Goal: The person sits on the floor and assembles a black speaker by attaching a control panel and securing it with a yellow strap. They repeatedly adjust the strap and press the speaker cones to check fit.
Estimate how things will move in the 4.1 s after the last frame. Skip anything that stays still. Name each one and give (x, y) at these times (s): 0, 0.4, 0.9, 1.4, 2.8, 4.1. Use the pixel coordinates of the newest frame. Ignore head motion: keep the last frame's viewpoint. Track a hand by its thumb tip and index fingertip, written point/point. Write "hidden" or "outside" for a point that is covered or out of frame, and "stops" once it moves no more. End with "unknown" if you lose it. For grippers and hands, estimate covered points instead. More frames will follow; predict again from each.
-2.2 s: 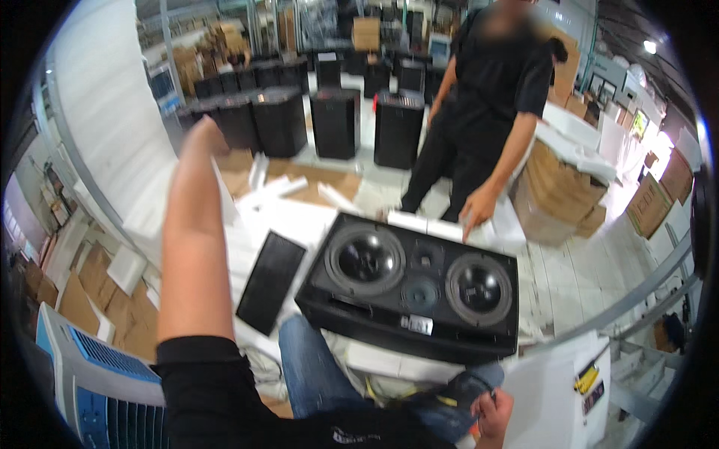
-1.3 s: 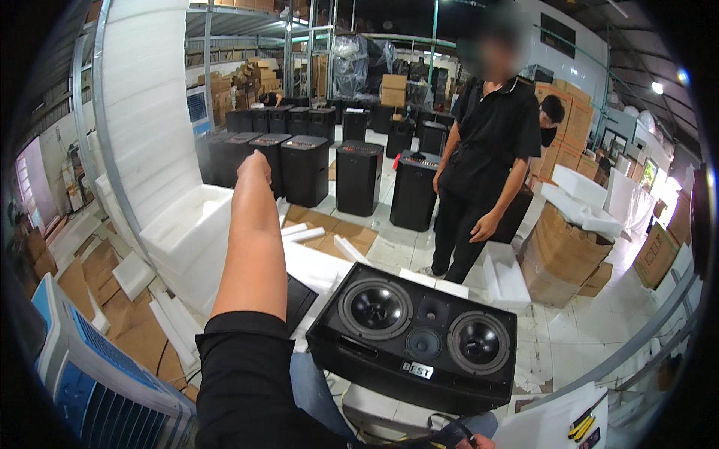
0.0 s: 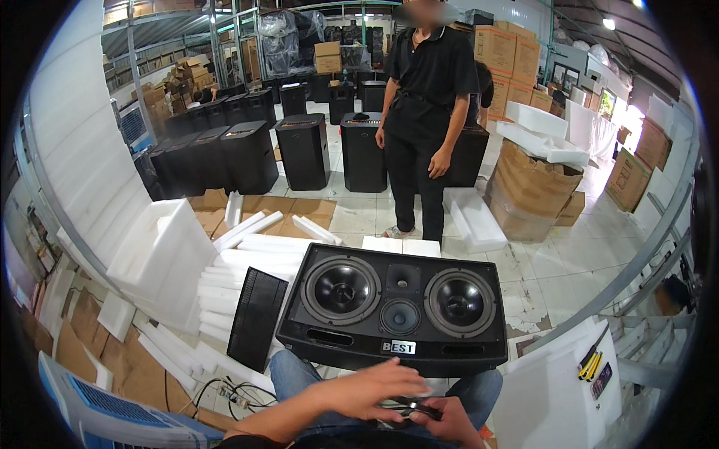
black adhesive strip with yellow backing: (413, 409) (408, 401) (431, 393) (481, 325) (487, 315) (484, 300)
left hand: (400, 413)/(426, 386) (392, 398)/(404, 387) (321, 331)/(326, 320) (307, 267)/(304, 264) (311, 249)/(306, 238) (320, 248)/(315, 238)
right hand: (413, 416)/(418, 407) (418, 411)/(425, 403) (479, 388)/(485, 377) (499, 329)/(502, 325) (467, 267)/(473, 269) (467, 270)/(472, 271)

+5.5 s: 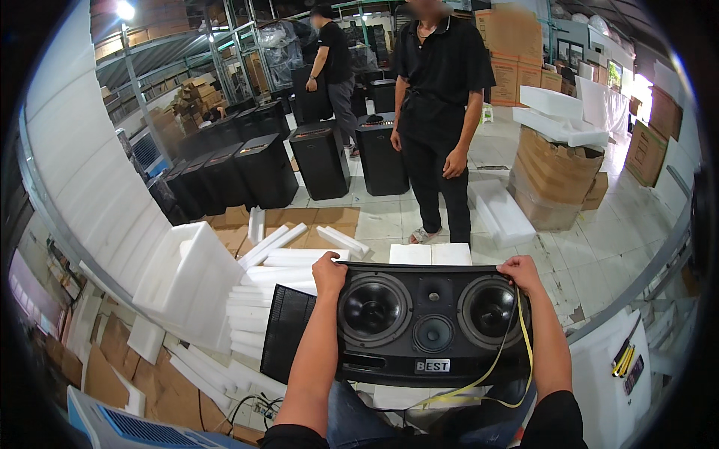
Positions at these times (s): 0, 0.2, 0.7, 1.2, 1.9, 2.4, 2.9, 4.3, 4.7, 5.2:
black adhesive strip with yellow backing: (520, 320) (520, 317) (514, 319) (499, 320) (482, 324) (493, 319) (452, 318) (516, 325) stops
right hand: (499, 269)/(502, 271) (498, 269)/(501, 272) (495, 269)/(499, 271) (489, 267)/(493, 269) (485, 266)/(490, 267) (491, 256)/(494, 259) (460, 261)/(466, 254) (502, 266)/(506, 268) stops

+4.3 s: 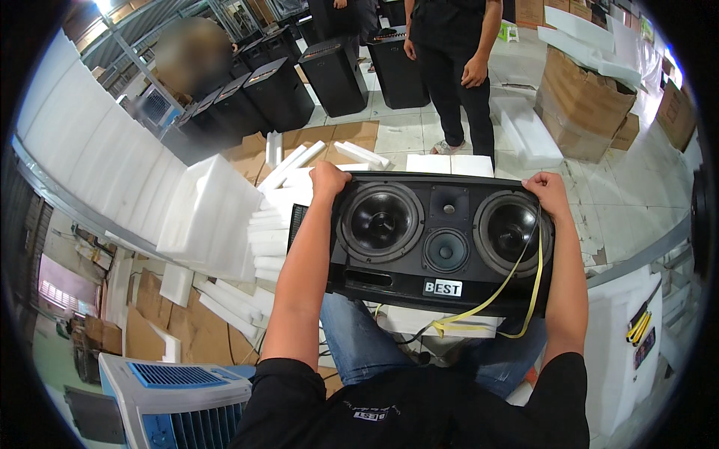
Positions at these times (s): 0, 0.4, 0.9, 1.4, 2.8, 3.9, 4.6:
black adhesive strip with yellow backing: (537, 253) (539, 254) (540, 253) (540, 253) (539, 253) (516, 260) (518, 266)
left hand: (348, 178)/(337, 178) (349, 176)/(337, 171) (347, 177)/(336, 174) (383, 200)/(356, 179) (391, 204)/(372, 176) (498, 222)/(486, 188) (509, 222)/(499, 197)

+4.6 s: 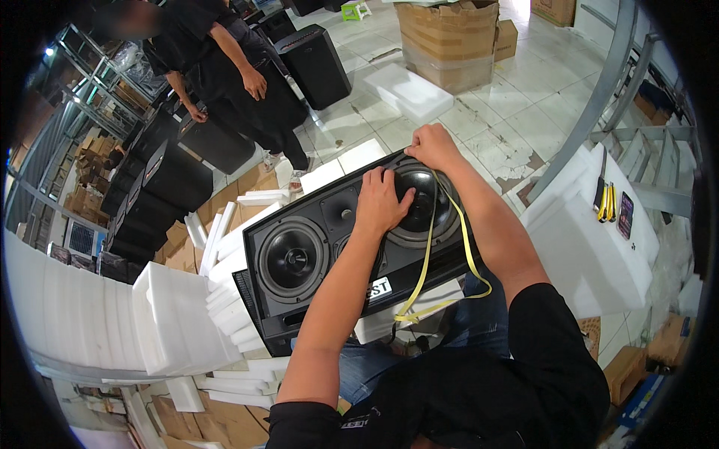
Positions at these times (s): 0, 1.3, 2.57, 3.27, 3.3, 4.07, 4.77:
black adhesive strip with yellow backing: (445, 224) (445, 223) (457, 257) (444, 237) stops
left hand: (412, 191)/(391, 174) (404, 191)/(390, 171) (428, 194)/(407, 169) (427, 193)/(408, 166) (428, 192)/(409, 166) (435, 180)/(421, 159) (435, 159)/(426, 142)
right hand: (409, 153)/(417, 149) (410, 150)/(422, 146) (501, 151)/(510, 153) (440, 135)/(448, 135) (440, 135)/(448, 135) (434, 128)/(443, 134) (433, 133)/(443, 133)

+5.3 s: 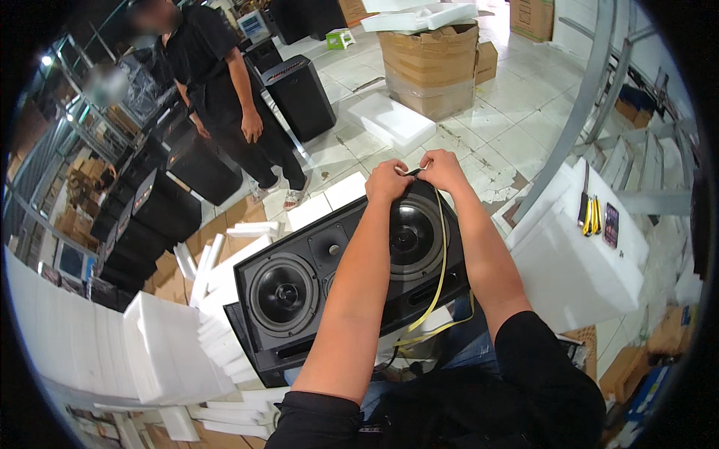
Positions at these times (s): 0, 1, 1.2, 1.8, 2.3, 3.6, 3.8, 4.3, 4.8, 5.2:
black adhesive strip with yellow backing: (444, 253) (455, 223) (455, 223) (434, 231) (437, 229) (436, 290) (430, 333) (398, 373) (397, 379) (398, 363)
left hand: (410, 181)/(406, 173) (425, 189)/(427, 173) (425, 190)/(424, 173) (421, 189)/(418, 175) (425, 193)/(421, 173) (327, 386)/(298, 350) (306, 392)/(254, 350) (374, 392)/(364, 375) (345, 383)/(342, 381) (258, 380)/(249, 378)
right hand: (420, 175)/(424, 168) (428, 163)/(432, 163) (429, 162)/(431, 163) (413, 166)/(415, 166) (425, 159)/(426, 159) (366, 333)/(373, 319) (379, 377)/(385, 368) (395, 377)/(401, 371) (390, 393)/(392, 376) (482, 318)/(487, 312)

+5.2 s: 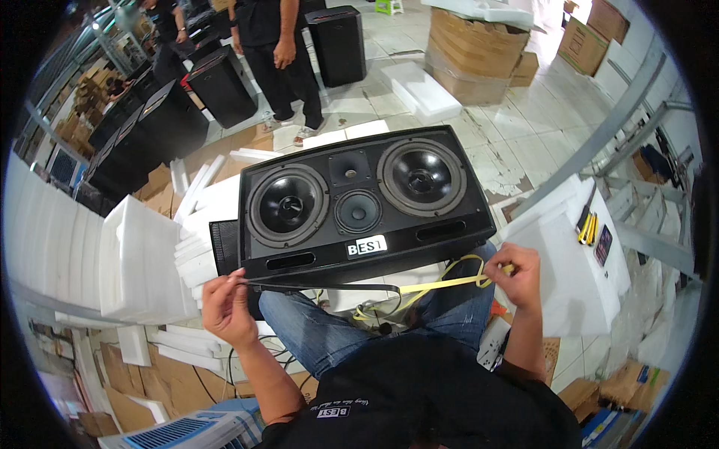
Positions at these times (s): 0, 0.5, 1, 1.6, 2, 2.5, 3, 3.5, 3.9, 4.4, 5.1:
black adhesive strip with yellow backing: (400, 290) (425, 298) (367, 305) (448, 261) (450, 256) (427, 283) (429, 256) (418, 253) (426, 248) (428, 250) (446, 213)
left hand: (242, 284)/(234, 278) (160, 301)/(150, 292) (289, 275)/(280, 274) (205, 272)/(200, 267) (194, 274)/(188, 270) (191, 273)/(183, 269) (243, 254)/(244, 246) (252, 258)/(257, 256) (248, 260)/(254, 259) (249, 263)/(255, 256) (249, 250)/(281, 253)
right hand: (485, 271)/(490, 266) (554, 246)/(555, 255) (358, 331)/(346, 311) (465, 260)/(465, 244) (501, 234)/(488, 228) (453, 266)/(456, 250) (477, 203)/(478, 202) (487, 218)/(490, 212) (485, 222)/(488, 216) (490, 222)/(494, 215) (486, 226)/(488, 219)

